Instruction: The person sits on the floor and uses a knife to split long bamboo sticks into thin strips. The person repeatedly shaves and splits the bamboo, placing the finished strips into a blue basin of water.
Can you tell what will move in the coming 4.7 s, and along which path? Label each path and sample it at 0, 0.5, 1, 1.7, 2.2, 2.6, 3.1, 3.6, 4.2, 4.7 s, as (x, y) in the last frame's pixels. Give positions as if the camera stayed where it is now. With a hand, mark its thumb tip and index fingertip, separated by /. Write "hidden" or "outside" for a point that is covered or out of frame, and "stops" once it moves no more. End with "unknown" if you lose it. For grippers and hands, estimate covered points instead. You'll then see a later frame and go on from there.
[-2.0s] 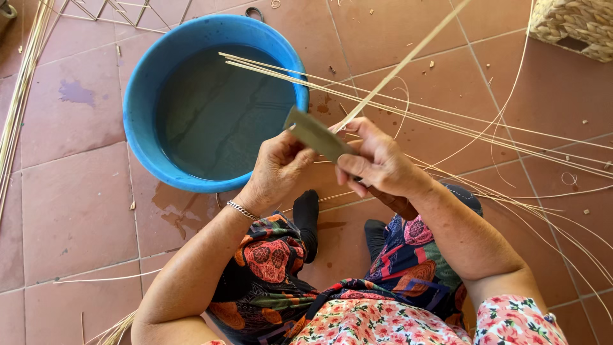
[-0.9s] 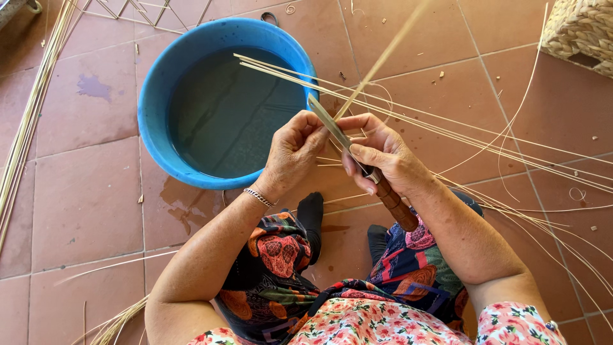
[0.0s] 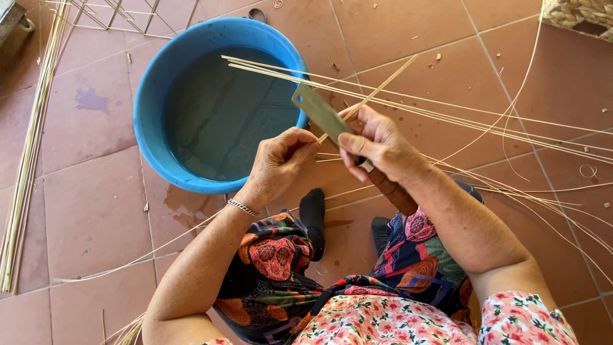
wooden-handled knife: (352, 148) (417, 97) (379, 137) (352, 158) (345, 167) stops
long thin bamboo strip: (319, 141) (236, 189) (218, 183) (199, 223) (199, 218) (200, 215) (201, 206) (198, 202) (197, 203) (184, 204)
left hand: (313, 147)/(316, 146) (284, 150)/(284, 148) (277, 136)/(273, 128) (305, 142)/(307, 140) (309, 147)/(312, 150) (312, 150)/(314, 152) (311, 152)/(313, 156) (313, 156)/(315, 159) (319, 155)/(316, 159) (315, 155)/(312, 156)
right hand: (343, 136)/(335, 125) (419, 72)/(405, 67) (375, 118)/(356, 79) (358, 125)/(329, 131) (350, 140)/(320, 143) (357, 140)/(322, 144) (357, 140)/(323, 147) (357, 143)/(328, 152) (353, 143)/(329, 151) (354, 137)/(325, 148)

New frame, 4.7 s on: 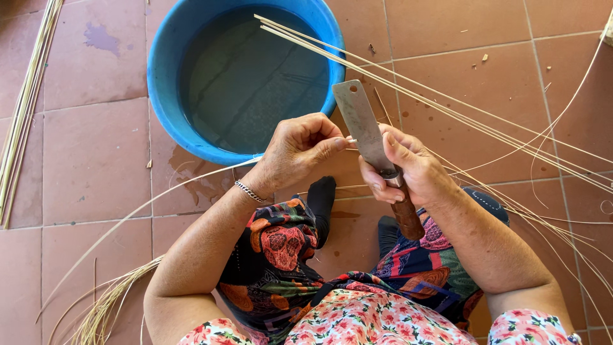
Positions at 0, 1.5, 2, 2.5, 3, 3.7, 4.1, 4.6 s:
wooden-handled knife: (377, 159) (372, 164) (382, 157) (378, 154) (374, 152) (376, 149) (379, 152) (372, 148)
long thin bamboo strip: (196, 178) (190, 178) (191, 187) (189, 192) (190, 206) (216, 198) (215, 200) (347, 131)
left hand: (345, 145)/(340, 145) (345, 149)/(339, 152) (338, 142)/(336, 147) (343, 140)/(339, 147) (347, 141)/(342, 145) (338, 138)/(336, 143) (341, 140)/(339, 146) (333, 134)/(330, 137)
right hand: (394, 132)/(356, 138) (384, 138)/(357, 145) (395, 124)/(345, 136) (391, 123)/(351, 136) (387, 122)/(357, 137) (390, 127)/(350, 131) (395, 128)/(355, 135) (382, 128)/(357, 136)

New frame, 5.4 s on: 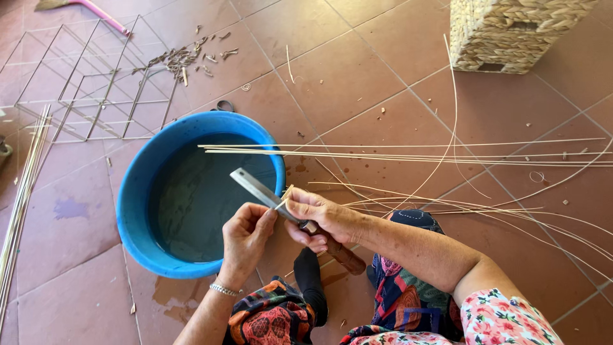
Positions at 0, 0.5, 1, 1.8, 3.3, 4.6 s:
wooden-handled knife: (295, 218) (299, 206) (290, 212) (303, 264) (313, 173) (306, 215)
long thin bamboo strip: (276, 208) (178, 298) (172, 300) (216, 256) (266, 265) (265, 230)
left hand: (272, 213)/(273, 214) (272, 214)/(271, 215) (270, 216)/(269, 216) (279, 275)/(279, 272) (264, 275)/(264, 266) (259, 239)/(257, 233)
right hand: (292, 199)/(287, 213) (301, 188)/(271, 210) (297, 198)/(272, 209) (321, 247)/(310, 271) (320, 154)/(295, 177) (310, 197)/(286, 219)

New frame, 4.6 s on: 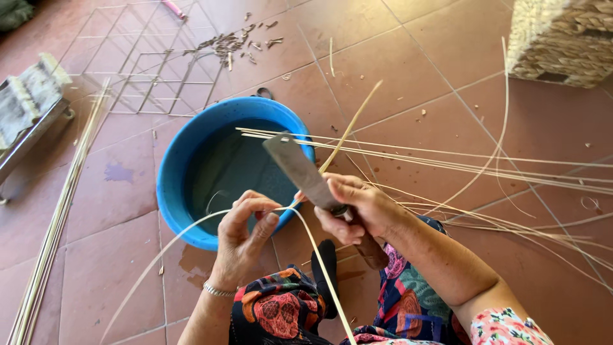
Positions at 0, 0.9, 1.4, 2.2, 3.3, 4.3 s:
wooden-handled knife: (328, 199) (315, 181) (329, 171) (330, 163) (318, 242) hidden
long thin bamboo strip: (285, 208) (270, 212) (261, 214) (263, 209) (296, 249) (343, 285)
left hand: (279, 217)/(278, 211) (265, 219)/(266, 216) (257, 220)/(258, 217) (259, 215)/(260, 212) (281, 251)/(280, 248) unknown
right hand: (334, 183)/(307, 201) (314, 156)/(292, 174) (326, 144)/(305, 160) (326, 137)/(309, 150) (324, 224)/(299, 247) outside

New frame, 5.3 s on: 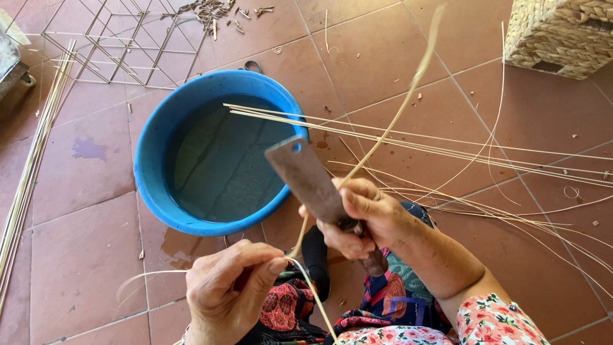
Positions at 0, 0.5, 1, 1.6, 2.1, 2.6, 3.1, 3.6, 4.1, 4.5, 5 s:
wooden-handled knife: (331, 208) (332, 159) (336, 140) (351, 126) (300, 184) (306, 164) (311, 151) (289, 185) (285, 187) (288, 180) (296, 168)
long thin bamboo strip: (291, 258) (273, 224) (276, 203) (265, 187) (270, 186) (274, 175) (266, 174) (264, 175) (270, 174) (264, 172) (263, 170)
left hand: (284, 258)/(277, 253) (275, 229)/(271, 223) (270, 208)/(268, 206) (261, 195)/(260, 190) (267, 192)/(264, 189) (264, 183)/(265, 180) (260, 181)/(259, 179) (260, 179)/(255, 181) (263, 179)/(259, 183) (252, 181)/(251, 180) (255, 181)/(256, 179)
right hand: (350, 191)/(307, 211) (341, 143)/(308, 159) (343, 114)/(313, 126) (360, 105)/(319, 108) (304, 166)/(282, 182) (309, 140)/(285, 155) (311, 126)/(291, 139) (288, 163)/(264, 175) (283, 166)/(271, 181) (287, 159)/(274, 172) (290, 147)/(276, 158)

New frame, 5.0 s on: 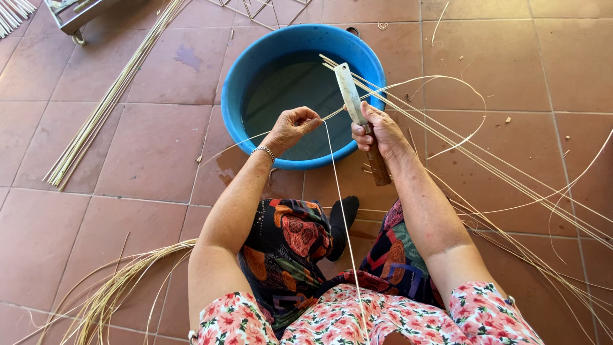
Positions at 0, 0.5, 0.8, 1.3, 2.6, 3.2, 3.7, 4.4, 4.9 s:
wooden-handled knife: (361, 123) (352, 133) (354, 134) (358, 132) hidden (388, 167) (420, 120) (383, 120) (386, 110)
long thin bamboo strip: (331, 115) (359, 109) (365, 108) (372, 106) (291, 144) (465, 158) (394, 116) (360, 113) (363, 102)
left hand: (320, 122)/(320, 122) (327, 120)/(325, 122) (334, 120)/(330, 125) (331, 116)/(328, 120) (300, 204)/(296, 198) (329, 172)/(323, 156) (345, 150)/(342, 137) (325, 130)/(324, 148) (329, 126)/(319, 142)
right hand: (365, 100)/(347, 108) (358, 110)/(332, 115) (362, 113)/(345, 126) (368, 107)/(333, 115) (402, 248)/(365, 234) (429, 173)/(377, 176) (443, 113)/(395, 110) (402, 104)/(362, 109) (400, 90)/(368, 98)

